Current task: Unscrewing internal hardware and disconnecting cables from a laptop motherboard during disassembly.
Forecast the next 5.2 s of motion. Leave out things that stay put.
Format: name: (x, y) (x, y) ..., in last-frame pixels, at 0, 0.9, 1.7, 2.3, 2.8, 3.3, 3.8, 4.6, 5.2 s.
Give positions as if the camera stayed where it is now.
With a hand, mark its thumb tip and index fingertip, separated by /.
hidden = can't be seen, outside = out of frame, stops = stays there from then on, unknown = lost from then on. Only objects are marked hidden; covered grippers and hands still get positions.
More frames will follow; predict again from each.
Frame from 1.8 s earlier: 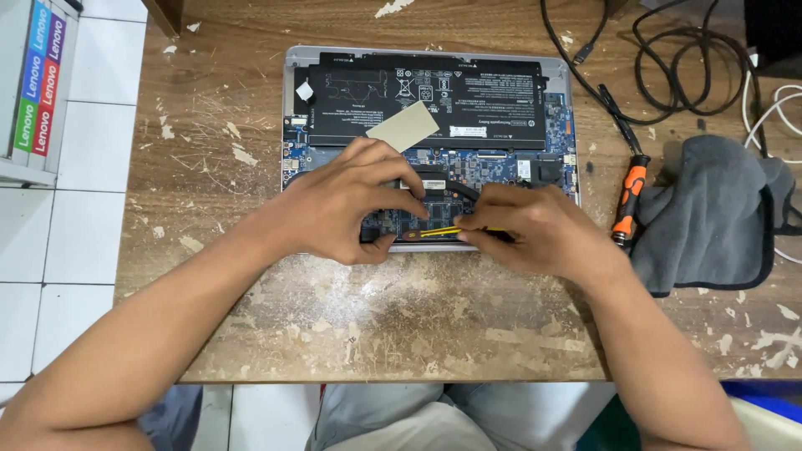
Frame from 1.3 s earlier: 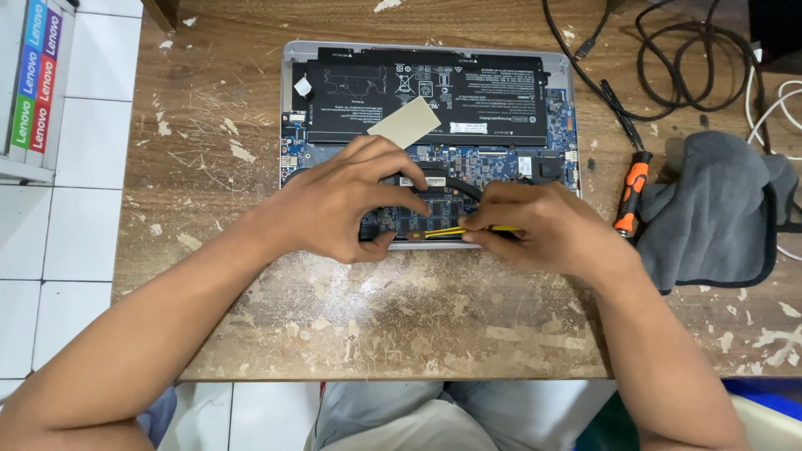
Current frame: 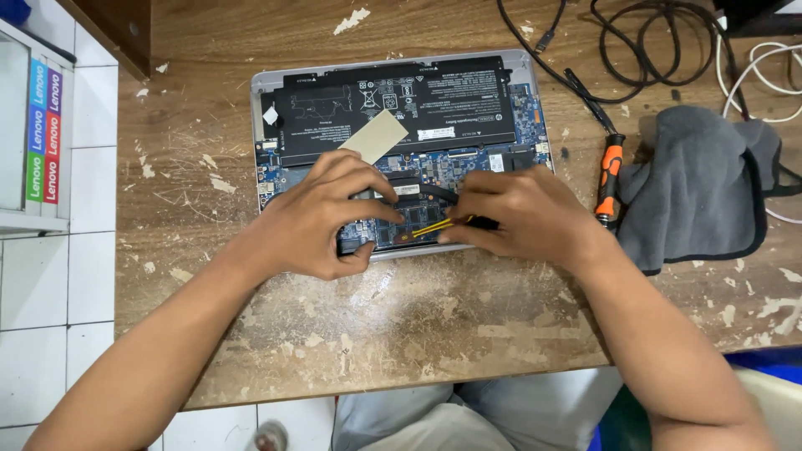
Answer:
yellow toothbrush: (454, 222) (468, 219) (464, 223) (482, 196) (476, 192) (443, 207) (419, 211) (422, 231) (421, 208)
left hand: (371, 247)/(395, 224) (385, 245)/(396, 223) (381, 240)/(392, 224) (382, 242)/(392, 224) (382, 230)/(395, 213) (365, 208)/(390, 203) (365, 209)/(389, 204) (346, 178)/(370, 179) (357, 198)/(372, 201)
right hand: (442, 233)/(458, 222) (453, 223)/(479, 215) (451, 223)/(477, 215) (470, 199)/(496, 194) (464, 193)/(493, 189) (425, 205)/(454, 205) (426, 215)/(426, 223) (436, 228)/(431, 238) (435, 209)/(430, 217)

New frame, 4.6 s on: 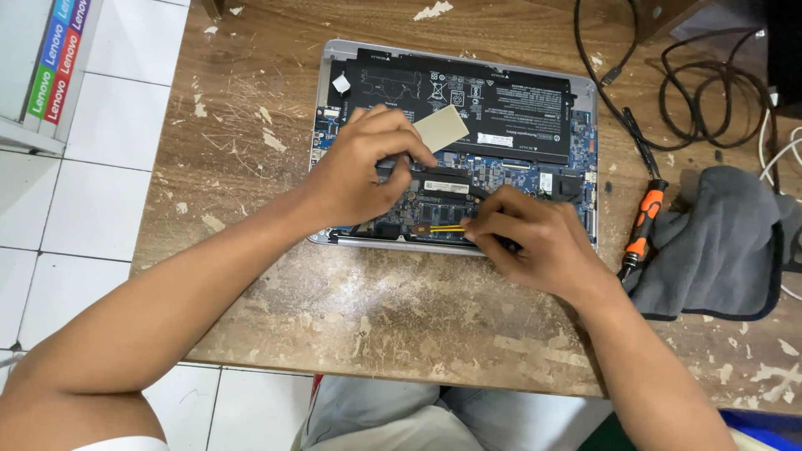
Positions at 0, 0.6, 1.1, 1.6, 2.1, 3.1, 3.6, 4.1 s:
yellow toothbrush: (466, 229) (469, 207) (492, 205) (491, 207) (510, 196) (518, 209) (524, 207) (505, 211)
left hand: (402, 161)/(429, 167) (408, 183)/(424, 189) (407, 184)/(421, 192) (408, 184)/(423, 193) (426, 188)/(437, 184) (438, 194)/(442, 177) stops
right hand: (481, 230)/(474, 238) (482, 211)/(475, 217) (496, 212)/(499, 213) (500, 213)/(498, 216) (509, 203)/(518, 200) (522, 219)/(536, 212) (529, 217)/(542, 212) (506, 220)/(517, 223)

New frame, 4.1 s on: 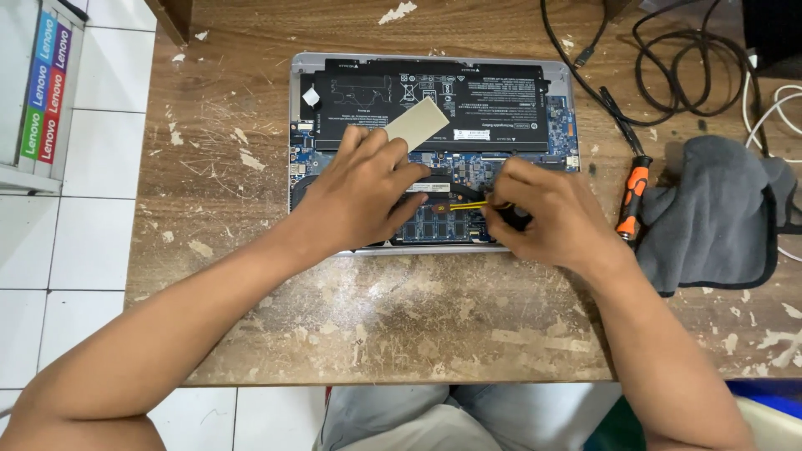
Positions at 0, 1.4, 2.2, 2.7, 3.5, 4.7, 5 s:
yellow toothbrush: (491, 204) (489, 202) (593, 191) (586, 199) hidden hidden hidden
gray and yellow microfiber cloth: (714, 217) (714, 217) (714, 217) (724, 234) (617, 175) (596, 180) (601, 180)
left hand: (419, 195)/(418, 178) (418, 210)/(420, 178) (415, 201)/(423, 171) (403, 198)/(412, 164) (419, 204)/(422, 171) stops
right hand: (491, 214)/(501, 215) (490, 209)/(500, 210) (604, 175)/(626, 160) (684, 157)/(689, 151) (499, 216)/(500, 204) (492, 219)/(488, 210) (522, 221)/(511, 214)

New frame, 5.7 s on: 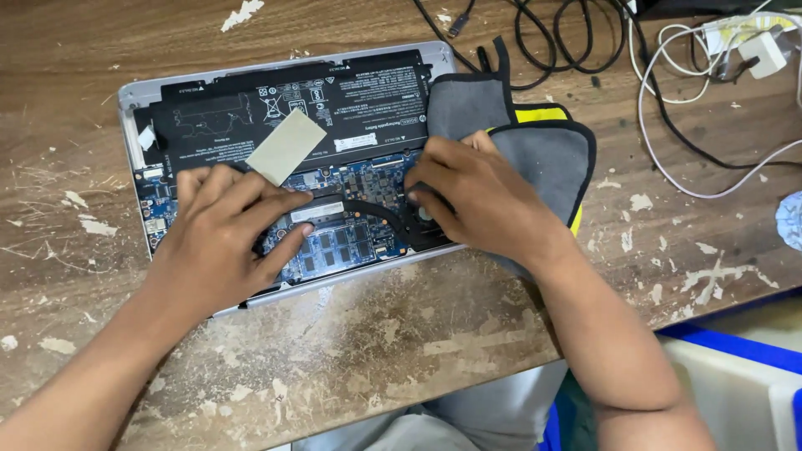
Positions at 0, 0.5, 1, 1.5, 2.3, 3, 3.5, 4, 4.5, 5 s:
gray and yellow microfiber cloth: (514, 163) (525, 164) (526, 168) (517, 175) (519, 176) (524, 175) (532, 173) (534, 176) (527, 176) (522, 176)
right hand: (415, 193)/(410, 189) (434, 200)/(428, 194) (443, 229)/(432, 231) (416, 227)/(410, 229) (418, 244)/(418, 233) (413, 211)/(410, 204) (451, 212)/(439, 209) (437, 196)/(429, 197) (441, 211)/(429, 208) (429, 216)/(418, 214)

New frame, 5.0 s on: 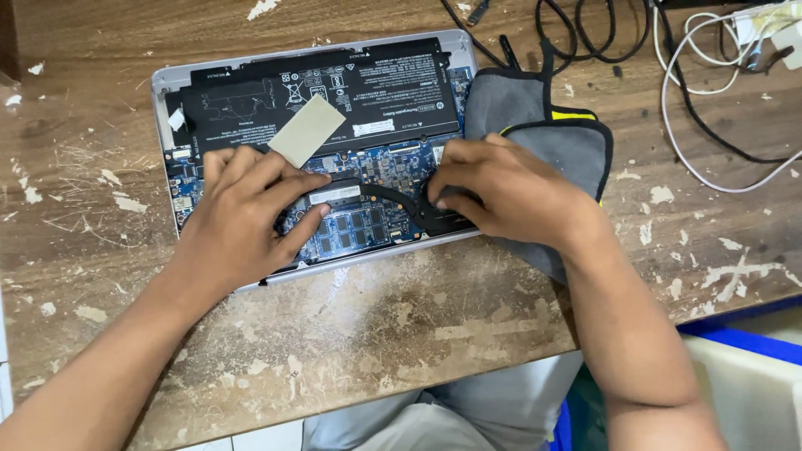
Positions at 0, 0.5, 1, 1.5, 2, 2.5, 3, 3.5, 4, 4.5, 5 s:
gray and yellow microfiber cloth: (536, 160) (526, 162) (530, 163) (538, 162) (537, 162) (533, 160) (534, 161) (541, 163) (544, 164) (567, 169) (560, 163)
left hand: (328, 217)/(328, 179) (327, 218)/(326, 181) (325, 219)/(326, 180) (326, 220)/(327, 180) (327, 217)/(326, 183) (328, 216)/(327, 182) (347, 231)/(349, 218) (417, 298)/(426, 221) (418, 287)/(424, 217) (437, 295)/(421, 226) (436, 276)/(424, 218)
right hand: (442, 200)/(432, 199) (432, 212)/(424, 213) (448, 230)/(434, 229) (448, 208)/(439, 206) (454, 225)/(439, 224) (437, 210)/(426, 198) (439, 200)/(438, 194) (450, 195)/(449, 192) (454, 208)/(454, 206) (488, 187)/(475, 179) (471, 195)/(447, 187)

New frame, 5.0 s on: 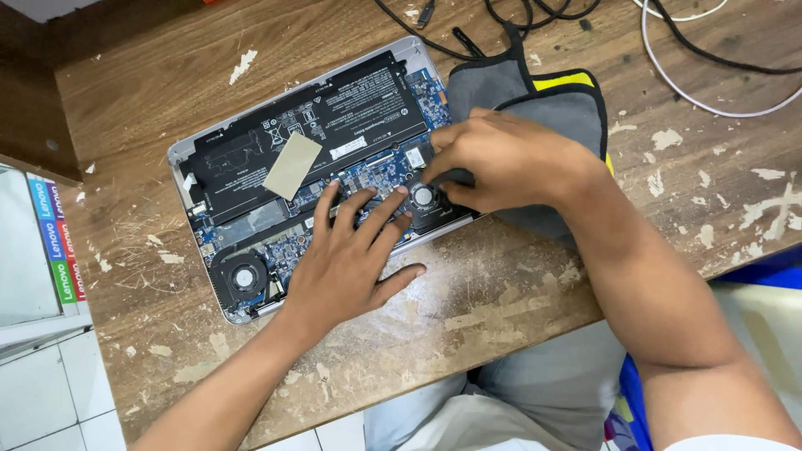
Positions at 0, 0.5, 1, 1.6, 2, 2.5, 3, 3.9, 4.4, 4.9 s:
gray and yellow microfiber cloth: (529, 135) (528, 135) (521, 139) (528, 137) (513, 146) (509, 150) (509, 152) (506, 160) (511, 162) (516, 163)
left hand: (427, 270)/(405, 218) (422, 266)/(404, 220) (420, 265)/(405, 219) (420, 263)/(404, 220) (419, 263)/(403, 220) (416, 262)/(401, 224) (413, 262)/(401, 224) (411, 255)/(395, 222) stops
right hand: (450, 186)/(428, 184) (450, 189)/(422, 178) (438, 197)/(436, 194) (446, 168)/(446, 163) (417, 187)/(420, 184) (407, 176)/(415, 179) (418, 201)/(415, 198) (421, 224)/(417, 221) (427, 227)/(420, 226) (436, 227)/(425, 224)

